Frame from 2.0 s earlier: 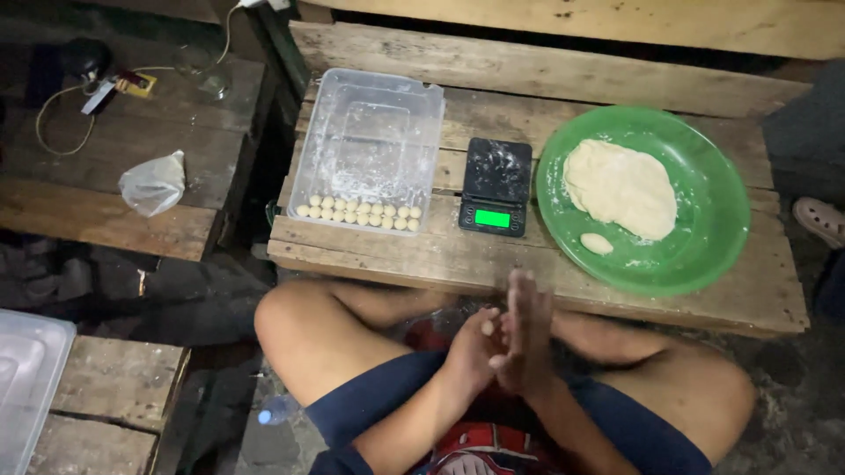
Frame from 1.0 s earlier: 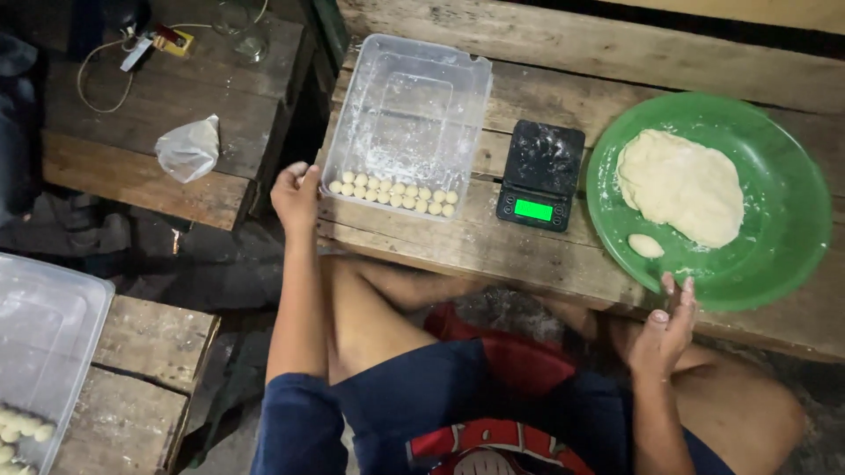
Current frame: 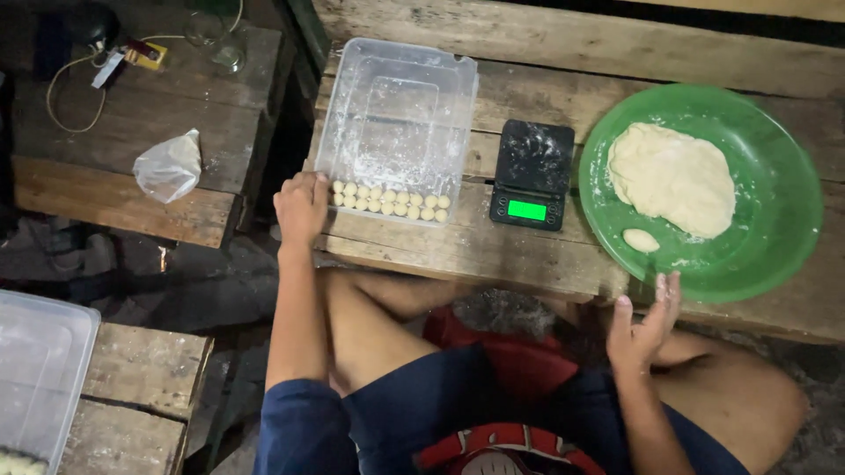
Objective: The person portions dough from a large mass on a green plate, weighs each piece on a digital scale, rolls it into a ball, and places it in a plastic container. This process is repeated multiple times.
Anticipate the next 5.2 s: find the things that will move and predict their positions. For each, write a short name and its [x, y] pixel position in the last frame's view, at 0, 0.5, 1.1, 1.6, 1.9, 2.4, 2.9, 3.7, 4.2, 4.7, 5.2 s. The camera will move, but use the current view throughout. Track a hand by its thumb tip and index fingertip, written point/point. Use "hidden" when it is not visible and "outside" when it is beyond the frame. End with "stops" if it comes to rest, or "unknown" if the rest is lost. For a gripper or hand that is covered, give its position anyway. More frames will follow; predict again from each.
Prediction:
oval lump of dough: [640, 240] [640, 240] [640, 240] [640, 240] [640, 240] [640, 240] [640, 240] [632, 244] [647, 236] [710, 229] [655, 278]
left hand: [326, 179]/[322, 189] [363, 237]/[366, 255] [496, 316]/[498, 320] [528, 344]/[526, 352] [527, 340]/[529, 343] [534, 338]/[536, 344] [627, 283]/[625, 267] [630, 281]/[622, 265] [629, 279]/[620, 262] [661, 267]/[651, 229] [651, 285]/[644, 272]
right hand: [623, 296]/[661, 274] [629, 295]/[651, 302] [688, 279]/[685, 279] [697, 239]/[694, 261] [678, 241]/[676, 253] [694, 237]/[680, 244] [682, 239]/[682, 248] [635, 254]/[645, 238] [646, 245]/[657, 241] [696, 234]/[709, 229] [648, 288]/[652, 268]

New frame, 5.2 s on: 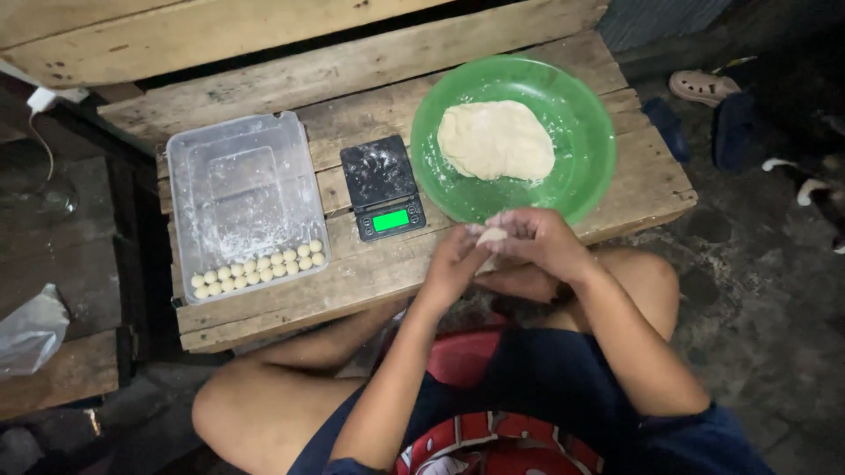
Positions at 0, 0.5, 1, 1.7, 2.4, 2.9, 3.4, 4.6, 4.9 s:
oval lump of dough: [492, 237] [449, 298] [431, 316] [415, 328] [406, 325] [406, 318] [380, 319] [422, 307] [421, 303]
small dough portion: hidden hidden hidden hidden hidden hidden [418, 179] [383, 179] [383, 179]
left hand: [496, 243]/[490, 234] [451, 304]/[454, 303] [439, 324]/[441, 323] [419, 337]/[412, 340] [418, 322]/[416, 328] [410, 317]/[407, 320] [392, 310]/[394, 319] [441, 332]/[423, 318] [439, 332]/[422, 305]
right hand: [489, 248]/[487, 229] [456, 302]/[449, 278] [438, 315]/[439, 305] [423, 320]/[428, 313] [422, 323]/[420, 304] [443, 289]/[442, 277] [418, 186]/[424, 157] [429, 287]/[418, 298] [422, 285]/[417, 299]

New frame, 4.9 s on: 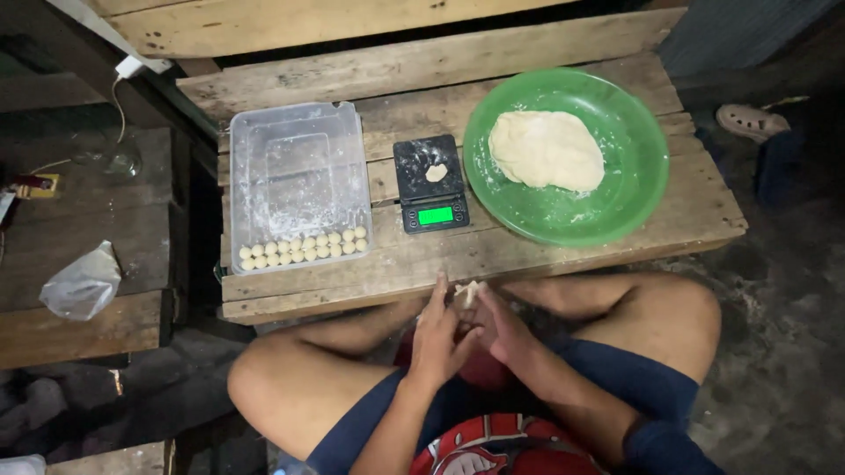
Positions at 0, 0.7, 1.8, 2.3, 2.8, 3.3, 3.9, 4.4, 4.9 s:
oval lump of dough: [465, 296] [517, 204] stops
small dough portion: [436, 173] [436, 173] [434, 176] [429, 226] [435, 287] [411, 293] [409, 309] [443, 313] [448, 289]
left hand: [480, 326]/[466, 297] [451, 312]/[445, 311] [437, 300]/[436, 308] [410, 277]/[422, 270] [439, 289]/[436, 288] [431, 299]/[421, 291] [423, 310]/[404, 288] [454, 321]/[433, 282] [455, 323]/[445, 281]
right hand: [464, 279]/[457, 293] [521, 217]/[523, 192] [440, 184]/[444, 172] [439, 229]/[439, 220] [452, 299]/[457, 284] [469, 298]/[473, 298] [529, 173]/[541, 164] [445, 333]/[449, 303] [453, 281]/[446, 291]

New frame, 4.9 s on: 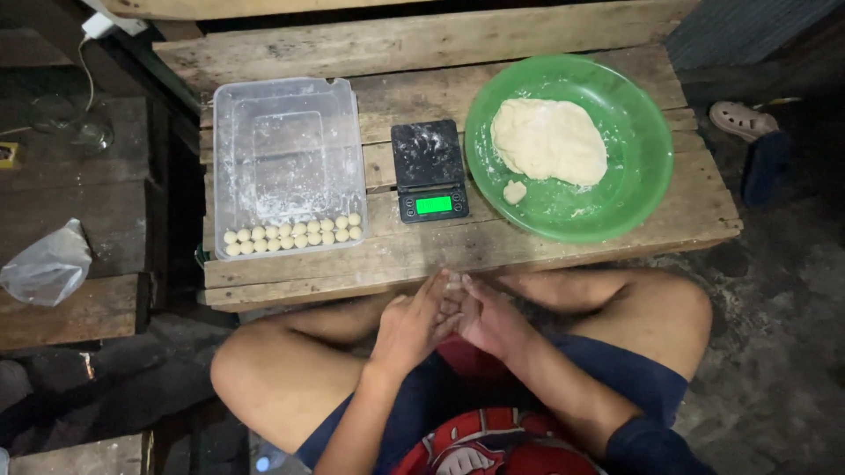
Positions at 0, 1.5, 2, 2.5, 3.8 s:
small dough portion: [450, 281] [421, 165] stops
left hand: [455, 316]/[447, 273] [413, 286]/[392, 260] [411, 284]/[419, 286] [419, 292]/[424, 290] [434, 311]/[429, 319]
right hand: [456, 273]/[448, 283] [472, 232]/[485, 228] [483, 300]/[485, 308] [478, 304]/[487, 309] [420, 177]/[435, 175]

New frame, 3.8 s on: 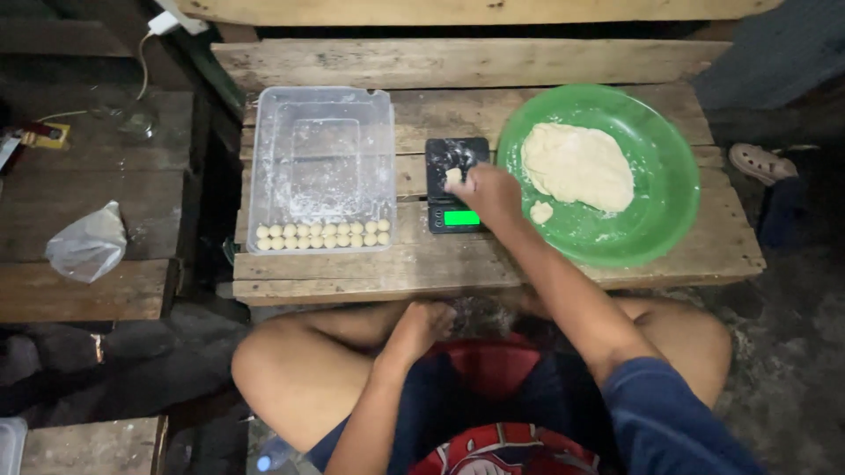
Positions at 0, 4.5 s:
left hand: [457, 319]/[451, 328] [508, 360]/[502, 315]
right hand: [453, 188]/[467, 188] [505, 316]/[506, 294]

